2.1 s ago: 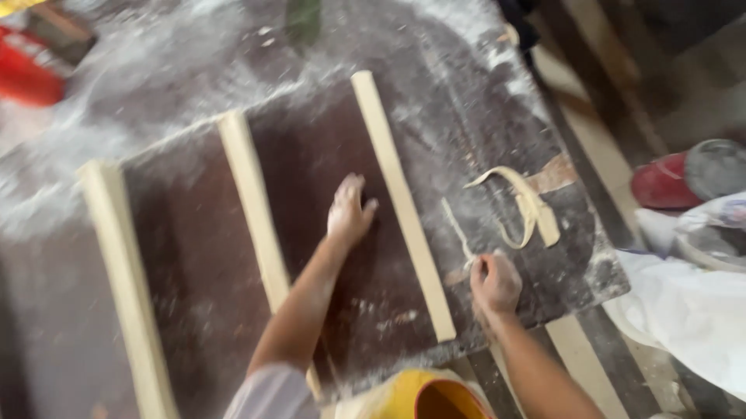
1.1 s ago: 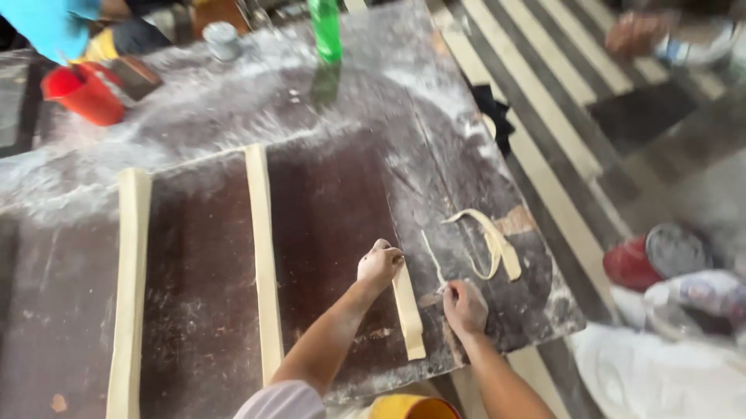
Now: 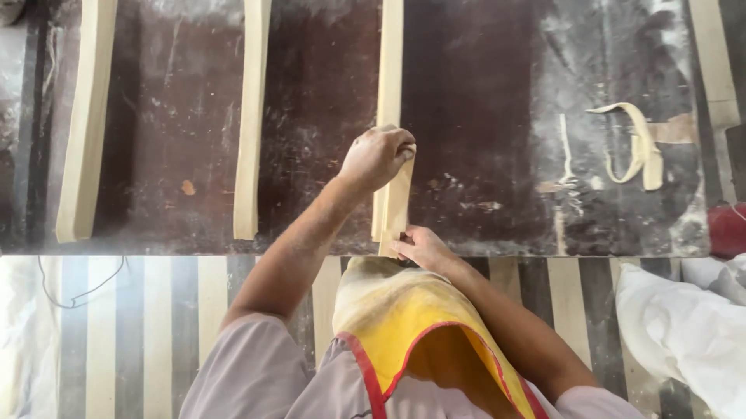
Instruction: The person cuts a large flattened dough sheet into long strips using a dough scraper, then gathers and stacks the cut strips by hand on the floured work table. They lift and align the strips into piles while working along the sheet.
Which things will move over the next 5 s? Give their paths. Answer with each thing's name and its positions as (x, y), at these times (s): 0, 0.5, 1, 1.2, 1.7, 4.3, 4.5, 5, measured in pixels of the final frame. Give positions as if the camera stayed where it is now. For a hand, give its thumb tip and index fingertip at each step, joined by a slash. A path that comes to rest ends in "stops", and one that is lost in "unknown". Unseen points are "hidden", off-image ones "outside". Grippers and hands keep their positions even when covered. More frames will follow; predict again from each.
long flat dough strip: (396, 204) (384, 185) (383, 120) (381, 120) (393, 97) stops
metal dough scraper with wooden handle: hidden hidden hidden hidden hidden hidden (259, 182) (363, 227)
left hand: (413, 148)/(412, 143) (390, 138)/(387, 139) outside (406, 20)/outside (398, 210)/(365, 174) unknown
right hand: (394, 243)/(393, 244) (432, 188)/(436, 196) (431, 173)/(436, 178) (430, 168)/(435, 174) (434, 173)/(440, 175) (406, 223)/(415, 219) (382, 230)/(397, 225) (379, 229)/(385, 229)

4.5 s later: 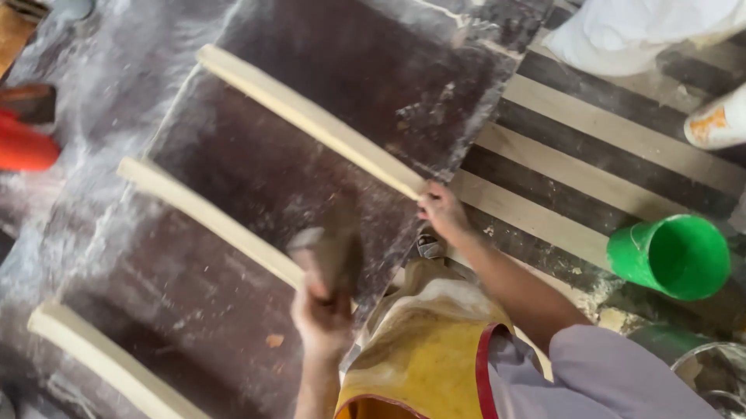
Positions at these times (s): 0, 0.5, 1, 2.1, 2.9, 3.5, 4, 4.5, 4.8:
metal dough scraper with wooden handle: (329, 254) (420, 202) (426, 217) (377, 171) (387, 165) (343, 133) (340, 140) (348, 150) (299, 119)
small dough offcuts: hidden hidden (443, 214) (460, 104) (466, 113) stops
left hand: (330, 284)/(324, 283) (405, 222)/(407, 210) (408, 232)/(406, 234) (386, 180)/(366, 175) (381, 167)/(366, 169) (346, 128)/(345, 125) (349, 139)/(348, 130) (351, 144)/(350, 135) (295, 120)/(286, 123)
right hand: (425, 198)/(427, 185) (426, 194)/(428, 192) (429, 210)/(447, 204) (470, 116)/(472, 82) (450, 116)/(442, 91) (389, 145)/(368, 126) (385, 151)/(362, 131) (389, 151)/(365, 130) (373, 132)/(359, 112)

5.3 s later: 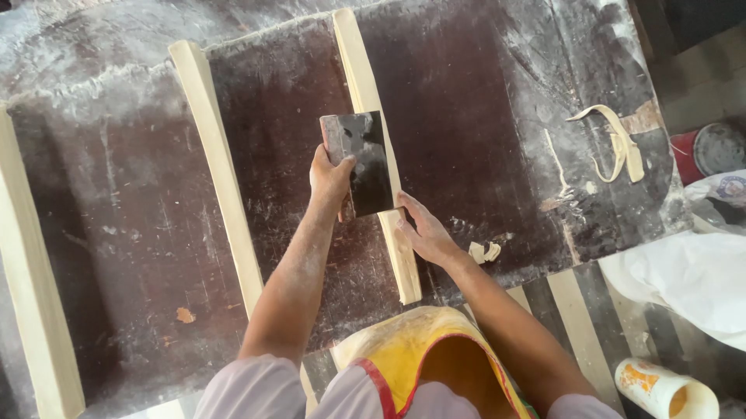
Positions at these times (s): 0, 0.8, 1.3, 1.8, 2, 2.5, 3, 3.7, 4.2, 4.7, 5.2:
metal dough scraper with wooden handle: (359, 164) (345, 110) (351, 116) (337, 78) (345, 79) (346, 84) (344, 81) (350, 76) outside (344, 5) (327, 101)
left hand: (350, 160)/(339, 151) (346, 109)/(345, 101) (364, 129)/(368, 116) (334, 84)/(323, 74) (337, 69)/(326, 61) (338, 77)/(328, 67) (336, 74)/(326, 62) (338, 64)/(328, 60) outside (352, 5)/outside (313, 94)/(299, 97)
right hand: (399, 222)/(401, 193) (387, 154)/(391, 127) (379, 152)/(377, 121) (388, 132)/(394, 112) (387, 134)/(396, 109) (385, 142)/(390, 115) (379, 139)/(388, 111) (390, 103)/(393, 95) (373, 49)/(373, 16) (368, 33)/(367, 10) (356, 1)/outside

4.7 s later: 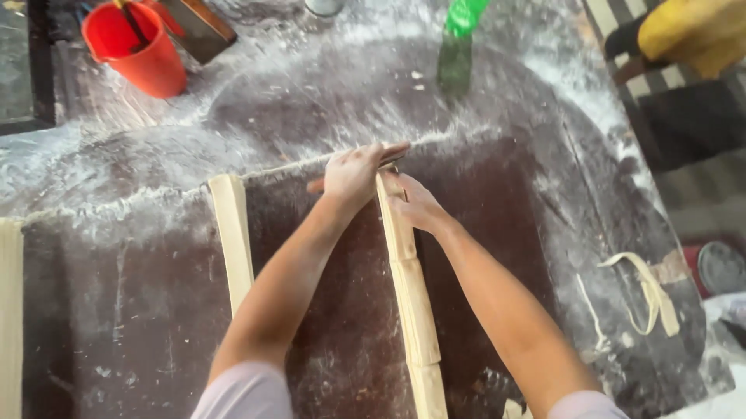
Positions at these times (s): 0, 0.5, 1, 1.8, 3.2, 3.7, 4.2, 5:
metal dough scraper with wooden handle: (364, 165) (341, 250) (345, 252) (325, 361) (405, 318) (408, 306) (413, 290) (542, 371)
curved thin dough scraps: (650, 291) (650, 291) (650, 291) (650, 291) outside outside hidden hidden
small dough offcuts: (514, 410) hidden hidden (535, 407) hidden hidden hidden hidden
small dough end piece: hidden (366, 125) (394, 119) (508, 380) hidden hidden hidden hidden
left hand: (372, 166)/(373, 151) (324, 244)/(307, 242) (323, 249)/(302, 243) (317, 362)/(296, 348) (402, 341)/(382, 315) unknown
right hand: (385, 188)/(383, 164) (369, 148)/(360, 112) (390, 132)/(389, 115) (484, 402)/(503, 383) outside outside outside outside

